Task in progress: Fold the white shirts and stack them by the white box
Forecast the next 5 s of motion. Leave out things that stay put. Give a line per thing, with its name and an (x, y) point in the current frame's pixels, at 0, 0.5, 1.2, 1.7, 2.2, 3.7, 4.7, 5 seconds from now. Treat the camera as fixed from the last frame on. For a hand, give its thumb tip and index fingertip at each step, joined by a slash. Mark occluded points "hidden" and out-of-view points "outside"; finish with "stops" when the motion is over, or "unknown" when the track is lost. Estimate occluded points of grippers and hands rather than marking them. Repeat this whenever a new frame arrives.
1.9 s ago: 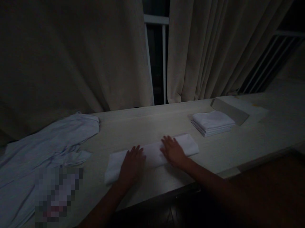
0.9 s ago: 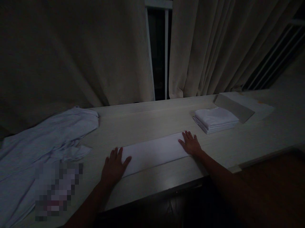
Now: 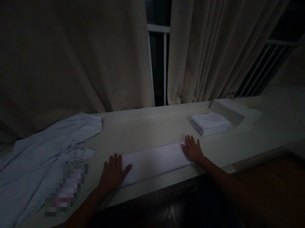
white shirt: (155, 161) (154, 162) (154, 162) (153, 162) (154, 162) (162, 160) (155, 162) (156, 161)
left hand: (130, 166)/(121, 155) (126, 169)/(121, 157) (124, 169)/(120, 157) (123, 170)/(120, 157) (122, 170)/(120, 157) (124, 169)/(121, 157) stops
right hand: (182, 146)/(185, 138) (183, 147)/(184, 139) (183, 146)/(184, 139) (182, 145)/(183, 138) (154, 166)/(153, 153) (188, 139)/(190, 139) (172, 150)/(172, 143) (181, 145)/(181, 138)

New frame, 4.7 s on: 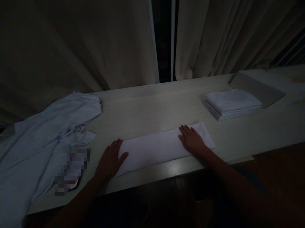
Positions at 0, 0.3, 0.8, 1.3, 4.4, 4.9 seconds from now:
white shirt: (160, 148) (161, 147) (161, 147) (162, 147) (162, 153) (158, 162)
left hand: (126, 154)/(122, 141) (126, 153)/(123, 140) (163, 156)/(159, 142) (132, 164)/(120, 151) (120, 166)/(116, 155) (132, 185)/(123, 169)
right hand: (180, 136)/(180, 128) (191, 130)/(192, 122) (168, 152)/(167, 138) (192, 140)/(193, 128) (195, 134)/(196, 128) (103, 192)/(104, 174)

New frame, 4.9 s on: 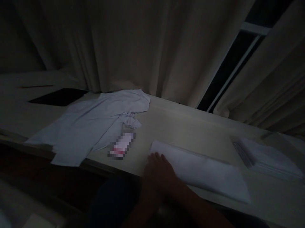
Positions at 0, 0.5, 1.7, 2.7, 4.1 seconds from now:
white shirt: (198, 171) (195, 170) (192, 165) (200, 169) (191, 165)
left hand: (165, 179)/(165, 162) (168, 184)/(163, 165) (162, 162)/(157, 151) (215, 180)/(215, 169) (201, 168)/(198, 155)
right hand: (148, 171)/(148, 157) (150, 149)/(152, 141) (223, 169)/(223, 160) (253, 194)/(254, 187) (238, 175)/(236, 175)

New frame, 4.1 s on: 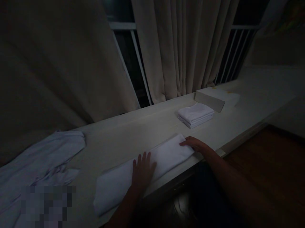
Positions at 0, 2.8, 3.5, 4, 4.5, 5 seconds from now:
white shirt: (145, 169) (126, 179) (127, 177) (129, 177) (142, 172) (142, 171)
right hand: (181, 145)/(182, 145) (152, 177)/(149, 165) (158, 174)/(155, 162) (136, 188)/(135, 170) (158, 148)/(158, 144) (149, 147)/(156, 150)

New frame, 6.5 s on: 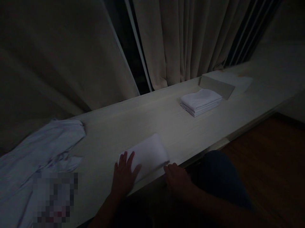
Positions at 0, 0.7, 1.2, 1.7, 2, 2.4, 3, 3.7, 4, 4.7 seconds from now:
right hand: (167, 174)/(164, 168) (146, 171)/(145, 169) unknown

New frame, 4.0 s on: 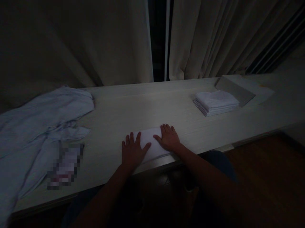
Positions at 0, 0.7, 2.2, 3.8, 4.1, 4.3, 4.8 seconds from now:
white shirt: (151, 144) (148, 145) (150, 146) (160, 147) stops
left hand: (150, 144)/(140, 132) (131, 143)/(128, 135) (162, 156)/(158, 144) unknown
right hand: (155, 136)/(161, 125) (155, 137)/(161, 126) (178, 141)/(177, 137) (182, 137)/(175, 140) (181, 138)/(175, 139) (182, 136)/(175, 139) (182, 136)/(177, 139)

